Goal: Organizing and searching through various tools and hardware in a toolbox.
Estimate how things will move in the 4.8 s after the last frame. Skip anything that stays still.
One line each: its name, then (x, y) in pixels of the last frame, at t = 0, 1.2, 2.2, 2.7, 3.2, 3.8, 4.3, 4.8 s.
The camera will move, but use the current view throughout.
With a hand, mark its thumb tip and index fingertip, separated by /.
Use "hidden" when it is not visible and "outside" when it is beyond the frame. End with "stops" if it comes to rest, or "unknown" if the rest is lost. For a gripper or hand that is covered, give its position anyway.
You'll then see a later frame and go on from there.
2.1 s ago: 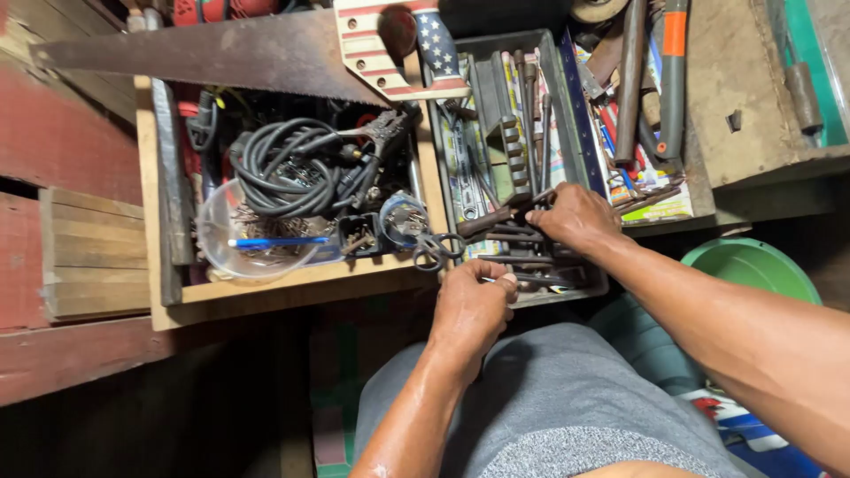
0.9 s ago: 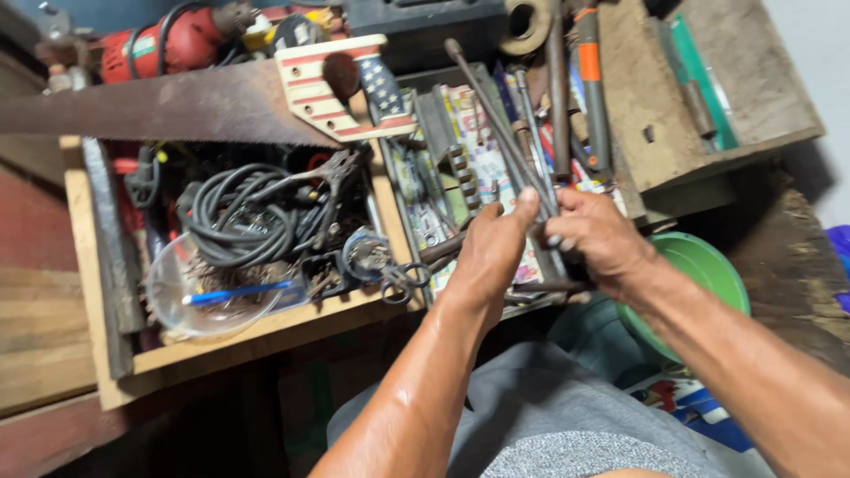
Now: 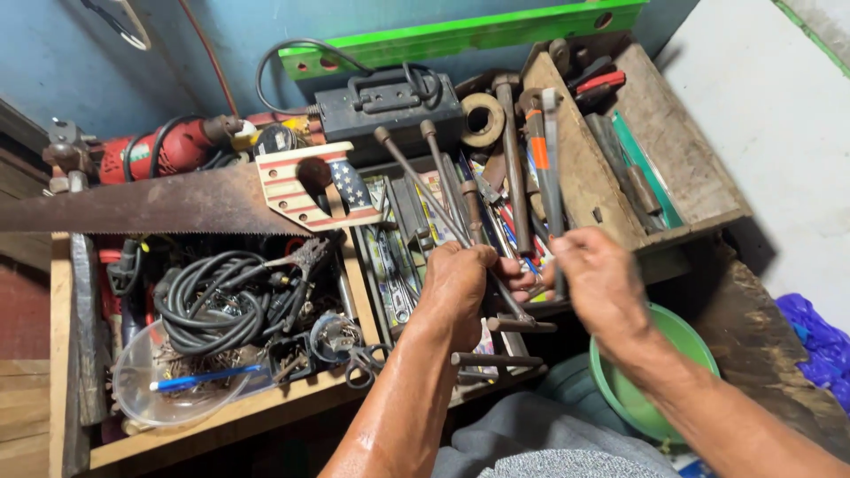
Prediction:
long T-handle socket wrench: (456, 219) (488, 155) (482, 161) (492, 160) (497, 156) (538, 133) (520, 141) (509, 138)
slim T-handle socket wrench: (445, 219) (480, 154) (608, 103) (631, 137) (623, 175) (636, 147) stops
short rusty T-handle socket wrench: (477, 232) (548, 146) (533, 158) (549, 151) (561, 142) (596, 103) (687, 123) (629, 148)
left hand: (493, 252)/(502, 257) (538, 180)/(521, 183) (512, 204)/(504, 185) (523, 205)/(520, 189) (538, 203)/(533, 187) (573, 155)/(565, 139) (553, 158)/(534, 142) (550, 169)/(532, 153)
right hand: (557, 243)/(551, 248) (611, 133)/(605, 134) (664, 154)/(638, 141) (664, 168)/(657, 160) (646, 202)/(652, 204) (606, 167)/(577, 180) (667, 142)/(654, 144) (640, 189)/(634, 187)

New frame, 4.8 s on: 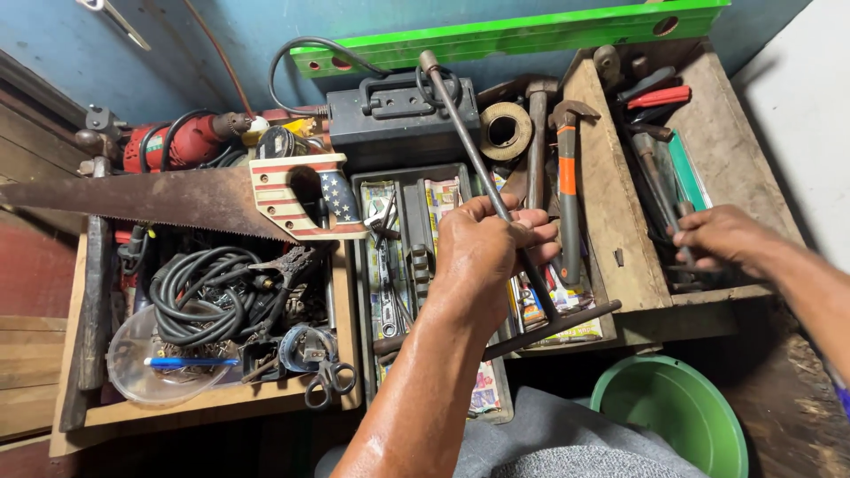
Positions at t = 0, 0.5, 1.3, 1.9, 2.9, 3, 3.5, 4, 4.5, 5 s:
long T-handle socket wrench: (487, 183) (529, 183) (696, 169) (664, 198) hidden hidden hidden hidden hidden hidden
dark hex keys: hidden hidden (454, 409) (454, 409) (399, 409) (395, 416) (510, 390) (657, 211) hidden hidden
left hand: (526, 226)/(516, 201) (580, 224)/(564, 213) (505, 257)/(502, 255) (461, 293)/(461, 291) (343, 414)/(353, 405) (328, 420)/(339, 412) (349, 397)/(358, 392) (395, 354)/(397, 347) (396, 359)/(387, 342) (410, 351)/(407, 340)
right hand: (678, 237)/(673, 231) (630, 199)/(612, 217) (707, 211)/(710, 218) (669, 239)/(694, 242) (410, 394)/(436, 393) (408, 395)/(433, 397) (520, 351)/(518, 353) (674, 229)/(684, 244) (662, 217)/(674, 210) (557, 349)/(553, 332)

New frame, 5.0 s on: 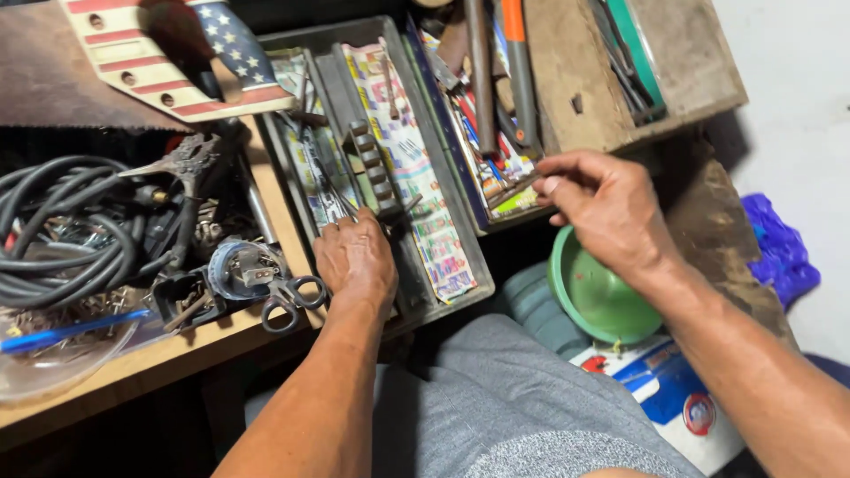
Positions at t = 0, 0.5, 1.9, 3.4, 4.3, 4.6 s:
dark metal tool with thick handle and crossbar: (394, 218) (378, 209) (477, 105) (572, 50) (626, 71) hidden
left hand: (370, 236)/(363, 226) (354, 239)/(342, 228) (436, 144)/(437, 107) (591, 71)/(589, 9) (352, 277)/(330, 254) (338, 303)/(324, 274)
right hand: (549, 180)/(539, 166) (396, 237)/(394, 198) (467, 106)/(466, 81) (573, 60)/(542, 54) (511, 62)/(508, 32) (330, 123)/(326, 105)

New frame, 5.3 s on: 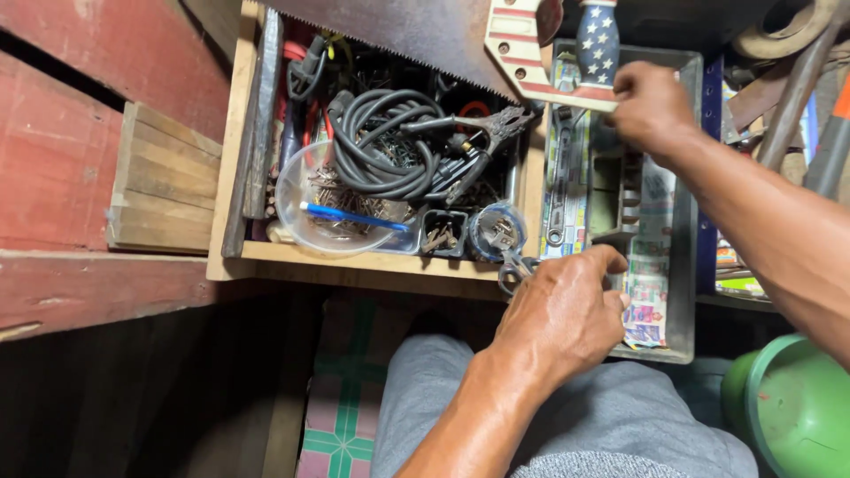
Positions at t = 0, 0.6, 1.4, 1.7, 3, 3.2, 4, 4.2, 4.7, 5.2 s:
small rusty socket pieces: (619, 104) (647, 169) (591, 161) (580, 163) (523, 155) (524, 156) (558, 168) (564, 161) (753, 77) outside
small thin metal bit: (664, 115) (664, 115) (644, 135) (666, 144) hidden hidden hidden hidden hidden hidden
silver adjustable wrenches: (560, 179) (560, 179) (560, 179) (560, 179) (560, 179) (560, 179) (565, 141) (611, 137) (804, 141) outside
left hand: (626, 300)/(617, 271) (647, 189)/(630, 180) (597, 187)/(589, 198) (595, 180)/(586, 192) (515, 135)/(526, 166) (512, 142)/(510, 175) (540, 149)/(556, 177) (554, 153)/(573, 173) (761, 94)/(779, 130) outside
right hand: (612, 107)/(614, 92) (670, 160)/(643, 155) (647, 162)/(651, 150) (671, 155)/(680, 121) (518, 191)/(531, 175) (514, 189)/(518, 167) (541, 192)/(562, 198) (609, 176)/(619, 185) (827, 251)/(796, 236) outside

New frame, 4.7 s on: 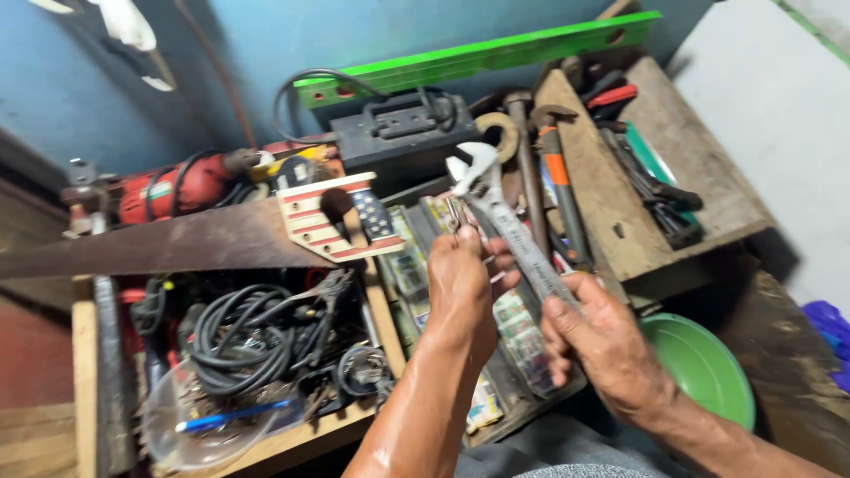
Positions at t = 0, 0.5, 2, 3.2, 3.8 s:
hand saw with American flag handle: (223, 235) (223, 235) (223, 235) (223, 235) (224, 270)
small rusty socket pieces: (458, 219) (517, 158) hidden hidden hidden
silver adjustable wrenches: (515, 232) (535, 201) (653, 173) hidden hidden
left hand: (468, 226)/(490, 240) (522, 178)/(520, 184) (498, 325)/(480, 316) outside outside
right hand: (547, 302)/(536, 296) (579, 247)/(549, 236) (633, 150)/(627, 144) (449, 323)/(464, 312) (345, 253)/(353, 257)

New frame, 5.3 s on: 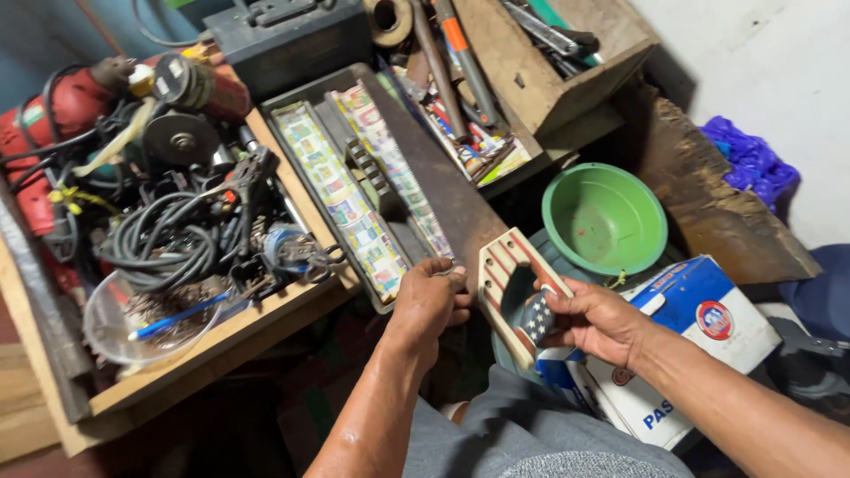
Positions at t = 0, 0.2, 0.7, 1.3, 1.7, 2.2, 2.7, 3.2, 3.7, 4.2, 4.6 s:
hand saw with American flag handle: (454, 206) (452, 185) (438, 201) (440, 203) (429, 201) (358, 197) stops
jar with black lid: (199, 86) (199, 86) (199, 86) (199, 86) (199, 86) (199, 86) (199, 86) (199, 106) (245, 92) (274, 228) (168, 280)
left hand: (461, 270)/(461, 267) (435, 294)/(438, 291) (400, 326)/(403, 318) (364, 327)/(367, 320) (264, 298)/(266, 288) (150, 230)/(146, 220) (131, 256)/(132, 244) (76, 294)/(83, 285) (113, 270)/(119, 258) (221, 272)/(161, 212) (149, 294)/(73, 287)
right hand: (549, 293)/(532, 285) (542, 272)/(532, 261) (520, 270)/(514, 263) (525, 271)/(522, 277) (520, 255)/(520, 266) (445, 218)/(464, 190) (233, 174)/(243, 141) (172, 141)/(114, 79) (193, 118)/(183, 50) (190, 259)/(211, 189) (229, 180)/(233, 166)

